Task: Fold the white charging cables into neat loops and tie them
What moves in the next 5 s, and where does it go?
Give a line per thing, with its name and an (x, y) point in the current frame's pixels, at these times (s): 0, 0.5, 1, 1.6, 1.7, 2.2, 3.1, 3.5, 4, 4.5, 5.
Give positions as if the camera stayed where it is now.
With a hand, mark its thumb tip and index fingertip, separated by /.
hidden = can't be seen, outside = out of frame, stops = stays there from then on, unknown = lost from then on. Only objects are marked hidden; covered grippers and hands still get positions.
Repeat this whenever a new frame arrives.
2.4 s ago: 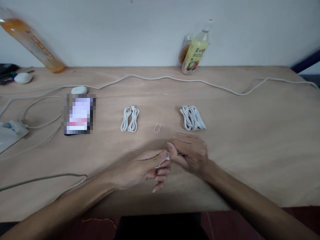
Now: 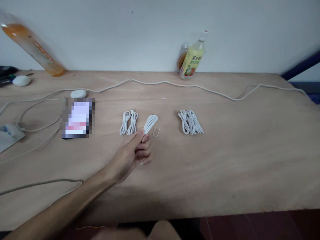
white charging cable: (146, 131) (139, 129) (141, 130) (142, 130) (143, 131) (147, 134) (152, 137) (152, 137) (152, 138) stops
white twist tie: (156, 133) (156, 133) (153, 131) (152, 138) (153, 136) (153, 137) (149, 134) (149, 136) (148, 137) (151, 142) (151, 143)
left hand: (150, 126)/(143, 144) (144, 124)/(140, 141) (145, 126)/(142, 143) (147, 126)/(143, 144) (148, 126)/(144, 145) (149, 131)/(145, 150) (153, 135)/(150, 155) (155, 135)/(149, 156) (157, 136)/(150, 158) (152, 136)/(141, 158) (152, 136)/(141, 156)

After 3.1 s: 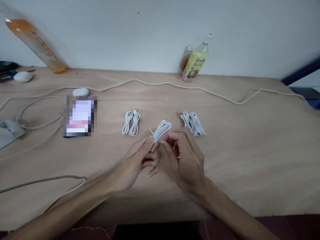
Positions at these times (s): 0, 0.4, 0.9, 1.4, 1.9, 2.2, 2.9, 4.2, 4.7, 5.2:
white charging cable: (156, 137) (156, 138) (157, 138) (154, 140) (155, 140) (157, 141) (157, 141) (160, 144) (159, 141) (155, 140)
white twist tie: (153, 135) (154, 137) (153, 137) (156, 143) (156, 143) (157, 144) (160, 145) hidden hidden hidden
left hand: (158, 135)/(154, 155) (160, 136)/(153, 157) (163, 136)/(153, 159) (157, 136)/(145, 158) (157, 137)/(145, 157) (157, 139)/(146, 160) (158, 138)/(146, 156) (162, 140)/(158, 156) (162, 142)/(162, 146) (158, 141)/(156, 151)
right hand: (162, 139)/(160, 144) (163, 140)/(159, 144) (162, 141)/(158, 145) (172, 133)/(167, 131) (156, 141)/(160, 146) (156, 143)/(161, 147) (161, 138)/(159, 149) (161, 136)/(168, 151) (160, 133)/(168, 150) (159, 143)/(160, 155)

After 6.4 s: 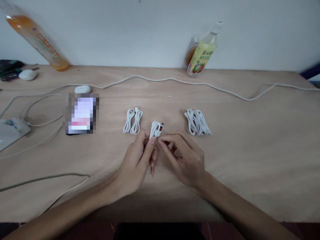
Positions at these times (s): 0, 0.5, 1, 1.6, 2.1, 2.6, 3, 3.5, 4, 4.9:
white charging cable: (154, 137) (155, 142) (158, 143) (161, 145) (160, 140) (159, 145) (156, 137) (157, 138) (158, 137) (159, 141)
white twist tie: (158, 139) (159, 140) (161, 140) (165, 142) (167, 146) (164, 145) (161, 141) (161, 140) (163, 142) (164, 143)
left hand: (157, 138)/(155, 148) (161, 138)/(158, 153) (157, 133)/(161, 155) (157, 150)/(164, 136) (163, 146)/(161, 144) (169, 140)/(164, 151) (162, 134)/(163, 137) (163, 139)/(162, 136) (161, 140)/(161, 139) (164, 138)/(168, 138)
right hand: (161, 140)/(158, 142) (164, 158)/(157, 155) (169, 145)/(162, 145) (171, 143)/(167, 145) (170, 144)/(164, 147) (176, 150)/(161, 149) (168, 137)/(166, 141) (160, 145)/(166, 146) (162, 147)/(164, 146) (164, 143)/(165, 145)

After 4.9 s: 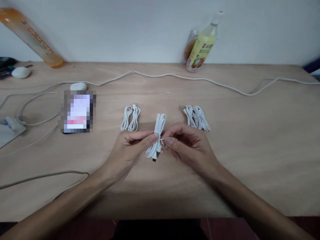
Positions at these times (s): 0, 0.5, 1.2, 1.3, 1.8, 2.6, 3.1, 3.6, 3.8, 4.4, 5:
white charging cable: (157, 138) (159, 135) (159, 130) (158, 132) (156, 135) (158, 143) (156, 142) (161, 136) (162, 136) (159, 137) (160, 138)
left hand: (162, 135)/(166, 135) (162, 141)/(163, 134) (158, 137)/(159, 132) (158, 137)/(160, 131) (160, 134)/(157, 130) (168, 138)/(164, 143) (156, 135)/(164, 128) (164, 143)/(167, 140) (168, 140)/(168, 139) (164, 141)/(165, 144) (167, 140)/(166, 146)
right hand: (162, 140)/(163, 142) (164, 141)/(169, 143) (162, 139)/(160, 134) (162, 138)/(160, 135) (163, 137)/(160, 136) (167, 138)/(160, 143) (165, 139)/(159, 139) (168, 132)/(165, 135) (167, 134)/(164, 136) (165, 134)/(160, 133) (166, 134)/(161, 136)

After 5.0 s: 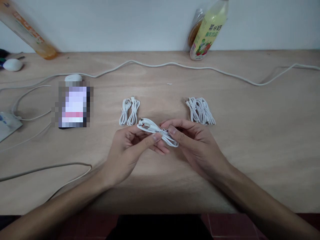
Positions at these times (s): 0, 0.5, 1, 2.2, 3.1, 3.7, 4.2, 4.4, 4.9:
white charging cable: (159, 133) (165, 141) (168, 147) (153, 135) (158, 129) (158, 126) (163, 133) stops
white twist tie: (163, 132) (166, 140) (171, 147) hidden (162, 130) hidden hidden hidden hidden
left hand: (167, 135)/(166, 141) (172, 143)/(173, 149) (173, 150)/(178, 160) (157, 137)/(162, 132) (166, 134)/(165, 139) (158, 124)/(157, 133) (163, 132)/(159, 127) stops
right hand: (166, 128)/(161, 130) (168, 137)/(167, 143) (171, 147)/(177, 136) (163, 134)/(160, 130) (164, 131)/(161, 127) (161, 135)/(158, 126) (157, 139)/(162, 128) (158, 137)/(161, 130) (160, 137)/(161, 127)

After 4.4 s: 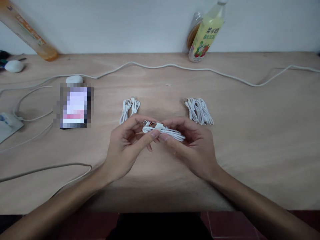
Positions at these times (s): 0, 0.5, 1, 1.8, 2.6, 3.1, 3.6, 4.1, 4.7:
white charging cable: (163, 132) (163, 131) (165, 128) (163, 128) (154, 129) (153, 132) (155, 132) stops
white twist tie: hidden hidden (165, 128) (164, 128) (155, 129) (156, 128) (156, 128) (157, 128) hidden
left hand: (161, 131)/(160, 126) (161, 132)/(159, 125) (160, 131)/(158, 121) (156, 124)/(157, 122) (148, 116)/(152, 111) (148, 116)/(154, 113) (143, 114)/(153, 111) (157, 126)/(154, 111) (162, 132)/(159, 122)
right hand: (158, 137)/(160, 129) (160, 136)/(160, 126) (163, 132)/(164, 126) (168, 125)/(164, 127) (163, 125)/(160, 147) (155, 136)/(155, 151) (159, 133)/(149, 147) (158, 132)/(155, 144) (155, 139)/(152, 144)

